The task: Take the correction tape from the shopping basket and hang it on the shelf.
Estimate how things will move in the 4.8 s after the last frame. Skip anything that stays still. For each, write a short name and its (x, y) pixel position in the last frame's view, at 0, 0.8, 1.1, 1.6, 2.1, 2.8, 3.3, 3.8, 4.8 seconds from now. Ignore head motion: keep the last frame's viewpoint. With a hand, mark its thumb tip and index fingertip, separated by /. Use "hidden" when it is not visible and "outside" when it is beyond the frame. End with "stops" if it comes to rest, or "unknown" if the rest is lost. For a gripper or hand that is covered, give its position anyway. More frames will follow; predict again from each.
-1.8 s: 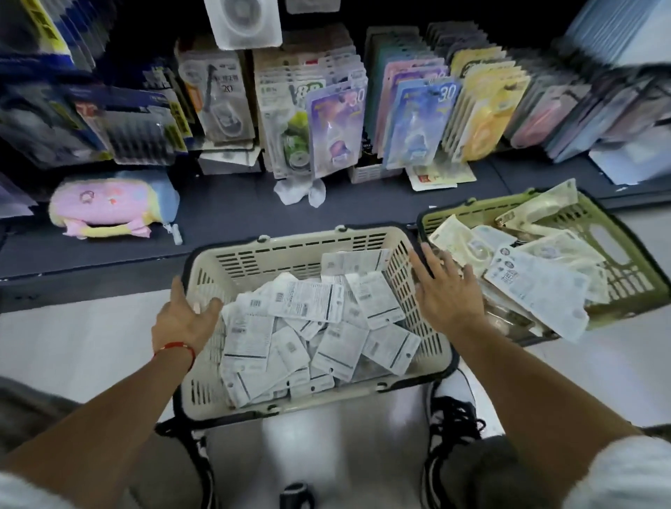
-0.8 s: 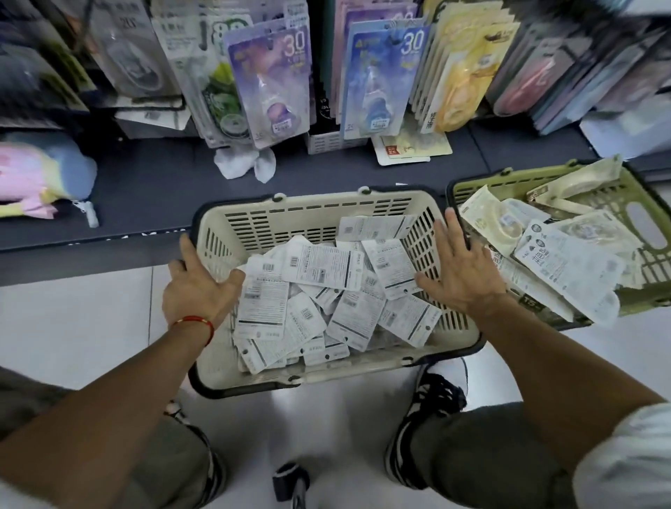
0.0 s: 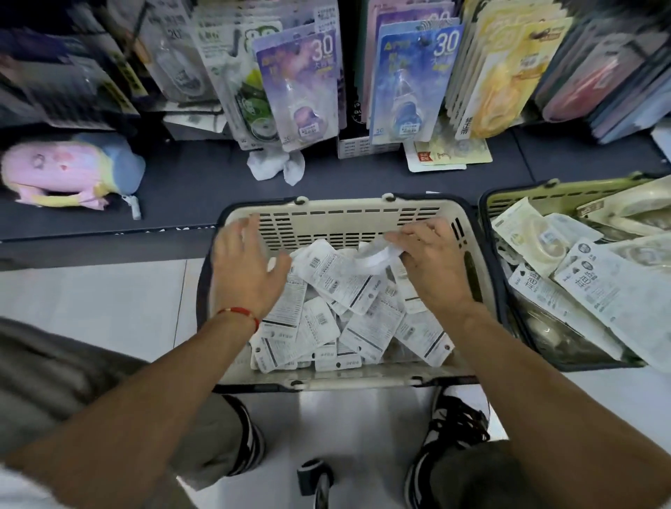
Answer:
white correction tape pack: (281, 299) (282, 219) (299, 272) (248, 259) (311, 262) (280, 254) (317, 159) outside outside
white correction tape pack: (375, 255) (346, 255) (326, 286) (269, 273) (320, 267) (292, 259) (328, 170) (259, 13) outside
white correction tape pack: hidden hidden hidden (332, 278) (346, 281) (309, 267) (349, 174) outside outside
white correction tape pack: hidden hidden hidden hidden hidden (406, 264) (424, 184) outside outside
left hand: (285, 249)/(260, 225) (276, 244)/(278, 216) (323, 288)/(312, 265) (270, 268)/(249, 241) (328, 257)/(321, 238) (318, 273)/(297, 244) (358, 187)/(342, 146) (306, 4)/outside outside
right hand: (408, 251)/(394, 234) (355, 220)/(356, 231) (337, 231)/(342, 237) (364, 296)/(339, 274) (366, 225)/(368, 239) (418, 287)/(414, 268) (401, 86)/(415, 126) outside outside

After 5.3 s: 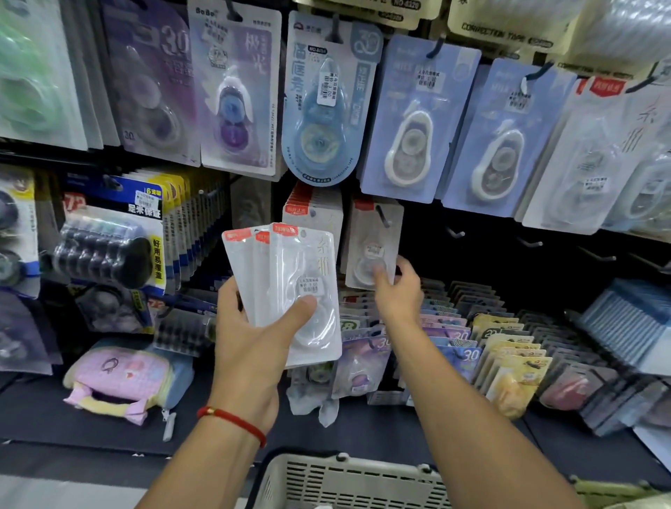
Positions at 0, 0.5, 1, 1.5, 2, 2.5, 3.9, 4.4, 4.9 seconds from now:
white correction tape pack: (241, 275) (270, 280) (277, 299) (273, 304) (284, 297) (293, 296) (328, 286) (390, 277) (372, 248)
white correction tape pack: (262, 285) (291, 291) (300, 313) (282, 307) (290, 301) (333, 304) (367, 226) (367, 226) hidden
white correction tape pack: (305, 294) (333, 301) (392, 281) (385, 274) (368, 236) (367, 226) hidden hidden hidden
white correction tape pack: (373, 244) (368, 222) (368, 222) (368, 222) hidden hidden hidden hidden hidden
left hand: (316, 303)/(268, 264) (350, 315)/(295, 270) (317, 301)/(286, 276) (294, 294)/(266, 274) (305, 290)/(275, 267) (350, 307)/(314, 286) (327, 309)/(311, 276) (363, 334)/(351, 281) (321, 324)/(323, 273)
right hand: (378, 259)/(386, 255) (367, 287)/(354, 294) (398, 290)/(404, 275) (392, 289)/(397, 281) (369, 247)/(376, 248) (353, 334)/(352, 315) (380, 258)/(384, 260) (400, 287)/(402, 272) (379, 259)/(384, 253)

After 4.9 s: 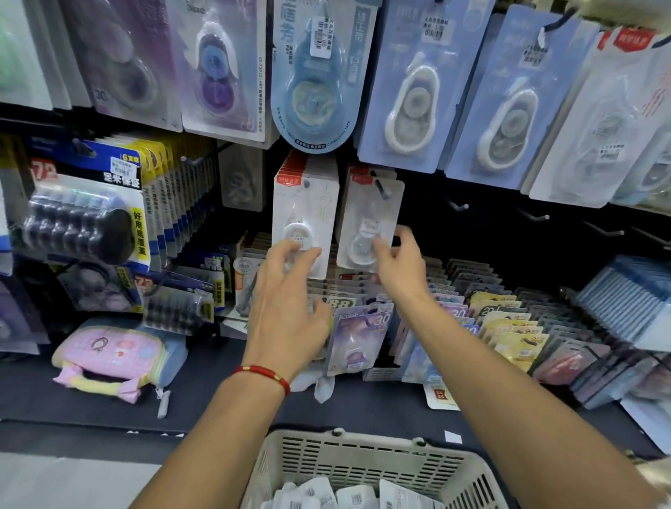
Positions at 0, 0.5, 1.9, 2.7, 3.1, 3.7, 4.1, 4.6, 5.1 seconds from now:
white correction tape pack: hidden hidden (336, 499) outside outside outside outside (373, 481) (372, 360)
white correction tape pack: hidden hidden outside outside outside outside outside (381, 481) (380, 354)
white correction tape pack: hidden hidden outside outside outside outside outside (405, 476) (408, 353)
white correction tape pack: hidden hidden hidden hidden outside outside outside outside (420, 362)
left hand: (316, 301)/(318, 248) (315, 354)/(320, 319) outside/(314, 476) outside outside outside outside/(332, 498) (422, 464)/(402, 424) (419, 336)/(381, 304)
right hand: (377, 234)/(382, 228) (393, 274)/(390, 271) outside/(370, 497) outside outside outside outside (424, 422)/(430, 418) (415, 350)/(409, 336)

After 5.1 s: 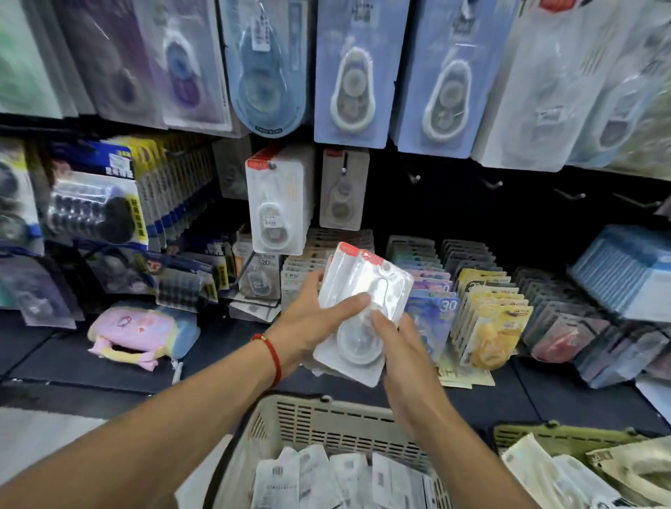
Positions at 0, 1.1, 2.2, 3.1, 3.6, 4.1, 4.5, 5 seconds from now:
white correction tape pack: (330, 320) (227, 256) (285, 267) (222, 249) (231, 252) (266, 246) (262, 253) (272, 249)
white correction tape pack: (338, 315) (229, 252) (288, 244) (252, 251) (252, 247) (299, 257) (347, 223) (348, 206)
white correction tape pack: (346, 306) (219, 234) (298, 229) (315, 214) (331, 194) (283, 153) (283, 153) hidden
white correction tape pack: (364, 317) (334, 219) (325, 161) (325, 161) hidden hidden hidden hidden
left hand: (368, 296)/(344, 272) (241, 231)/(217, 210) (301, 263)/(279, 232) (246, 235)/(213, 222) (247, 235)/(213, 220) (292, 247)/(255, 231) (264, 258)/(231, 231) (271, 257)/(244, 227)
right hand: (371, 312)/(369, 301) (347, 212)/(345, 208) (327, 265)/(332, 256) (344, 239)/(353, 227) (348, 209)/(358, 203) (301, 270)/(310, 258) (350, 232)/(357, 216) (353, 238)/(374, 237)

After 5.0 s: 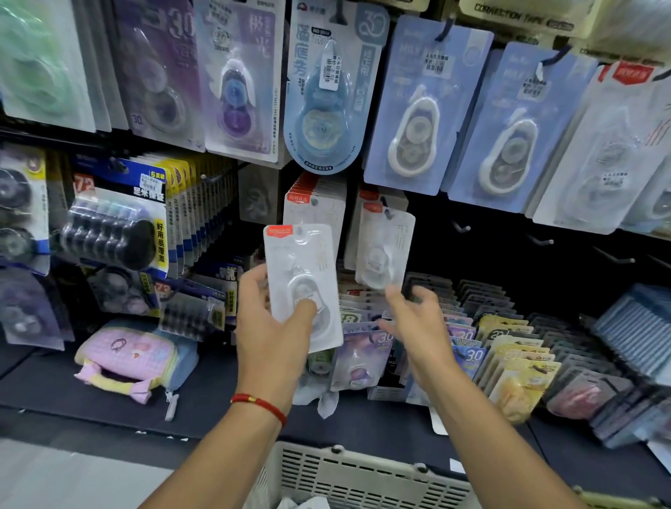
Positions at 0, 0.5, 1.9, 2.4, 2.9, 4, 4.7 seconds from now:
white correction tape pack: (303, 287) (378, 273) (372, 250) stops
white correction tape pack: hidden hidden hidden outside outside (304, 503) outside
left hand: (309, 300)/(286, 267) (364, 307)/(345, 266) (318, 338)/(328, 293) outside outside/(332, 482) (316, 507)/(313, 502) outside
right hand: (390, 282)/(406, 280) (383, 295)/(387, 289) (388, 308)/(378, 275) outside outside (365, 485)/(355, 495) outside

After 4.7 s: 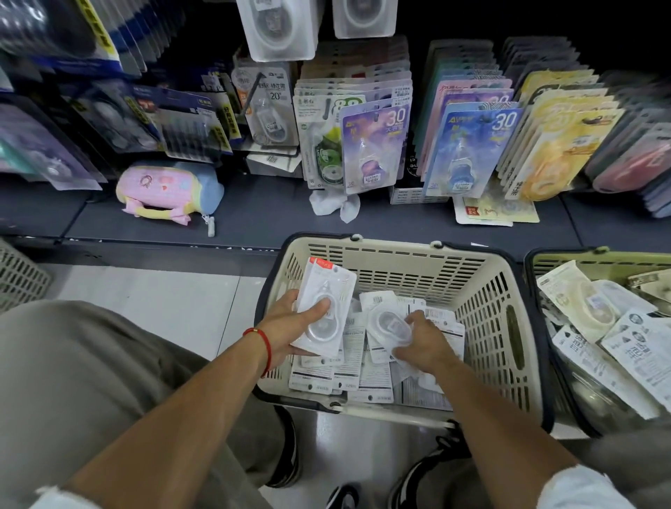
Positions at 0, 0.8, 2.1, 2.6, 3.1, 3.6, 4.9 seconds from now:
white correction tape pack: (317, 304) (334, 299) outside outside outside outside outside
white correction tape pack: (325, 307) (344, 286) outside outside outside outside hidden
white correction tape pack: (390, 327) (347, 267) outside outside hidden hidden hidden
left hand: (330, 301)/(320, 295) (331, 263)/(353, 276) outside outside (253, 3)/outside (249, 9)/outside (306, 92)/(298, 4)
right hand: (395, 354)/(409, 325) (379, 264)/(348, 216) outside (320, 25)/(330, 27) outside (371, 2)/(396, 12) (354, 59)/outside

